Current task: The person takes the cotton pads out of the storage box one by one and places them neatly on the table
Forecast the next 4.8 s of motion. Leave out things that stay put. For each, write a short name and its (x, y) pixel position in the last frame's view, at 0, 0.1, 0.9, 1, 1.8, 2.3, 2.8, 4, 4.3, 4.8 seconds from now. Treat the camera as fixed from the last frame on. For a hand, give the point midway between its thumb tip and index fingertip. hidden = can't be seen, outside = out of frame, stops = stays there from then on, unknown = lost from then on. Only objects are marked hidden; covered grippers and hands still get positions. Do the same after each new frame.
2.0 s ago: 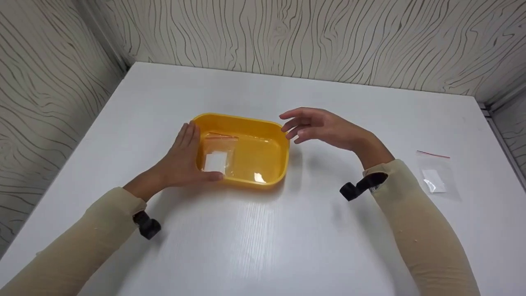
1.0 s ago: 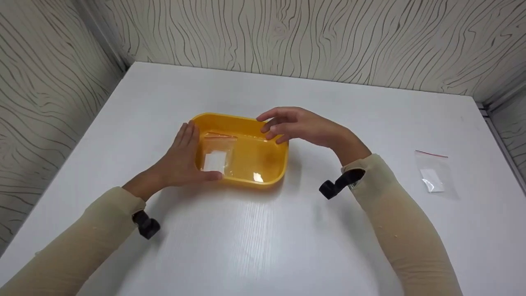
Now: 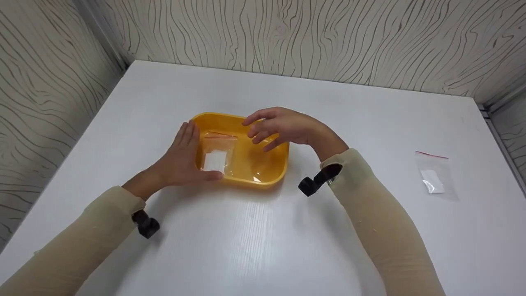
right hand: (253, 135) (252, 136) (243, 145) (242, 144) (235, 143) (234, 146) (233, 145) (224, 143) (221, 149) (218, 148)

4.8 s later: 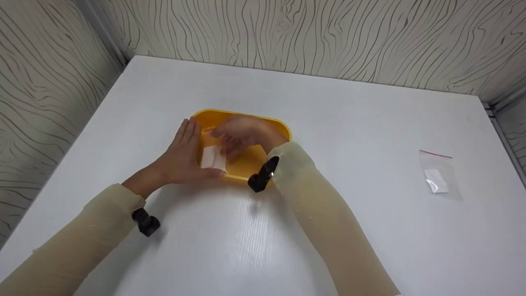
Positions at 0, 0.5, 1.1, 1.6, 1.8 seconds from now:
right hand: (219, 145) (226, 147) (229, 144) (227, 140) (229, 139)

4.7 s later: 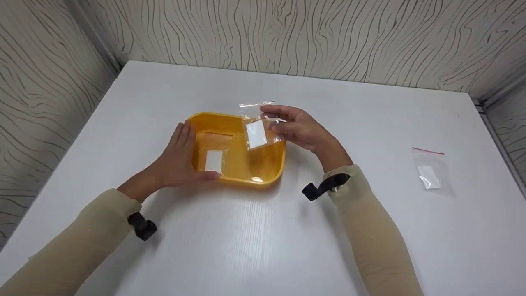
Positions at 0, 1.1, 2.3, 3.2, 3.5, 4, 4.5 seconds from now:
cotton pad in clear zip bag: (259, 127) (299, 126) (356, 136) (377, 146) (383, 152) (385, 158) (384, 158)
right hand: (272, 126) (313, 127) (368, 138) (388, 148) (394, 152) (395, 159) (395, 160)

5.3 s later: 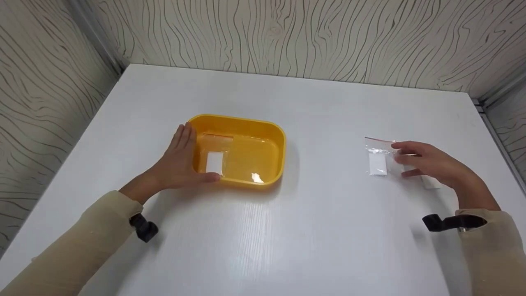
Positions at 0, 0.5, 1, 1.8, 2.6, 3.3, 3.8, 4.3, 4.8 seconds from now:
right hand: (398, 160) (401, 159) (406, 155) (402, 149) (399, 150) (395, 152) (389, 147) (384, 144) (375, 140)

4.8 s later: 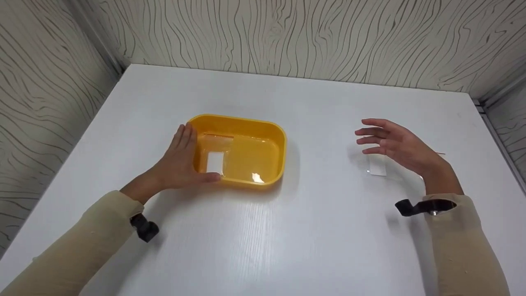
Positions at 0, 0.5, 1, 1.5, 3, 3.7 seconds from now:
right hand: (376, 140) (367, 137) (356, 133) (346, 129) (310, 120) (292, 122)

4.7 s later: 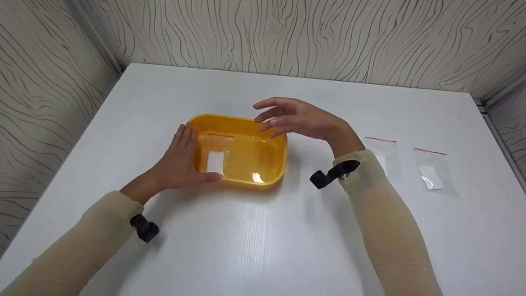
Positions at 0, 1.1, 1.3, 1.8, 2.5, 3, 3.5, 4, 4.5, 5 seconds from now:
right hand: (268, 124) (248, 124) (244, 124) (237, 127) (232, 131) (230, 137) (232, 142) (227, 138) (223, 136) (226, 142)

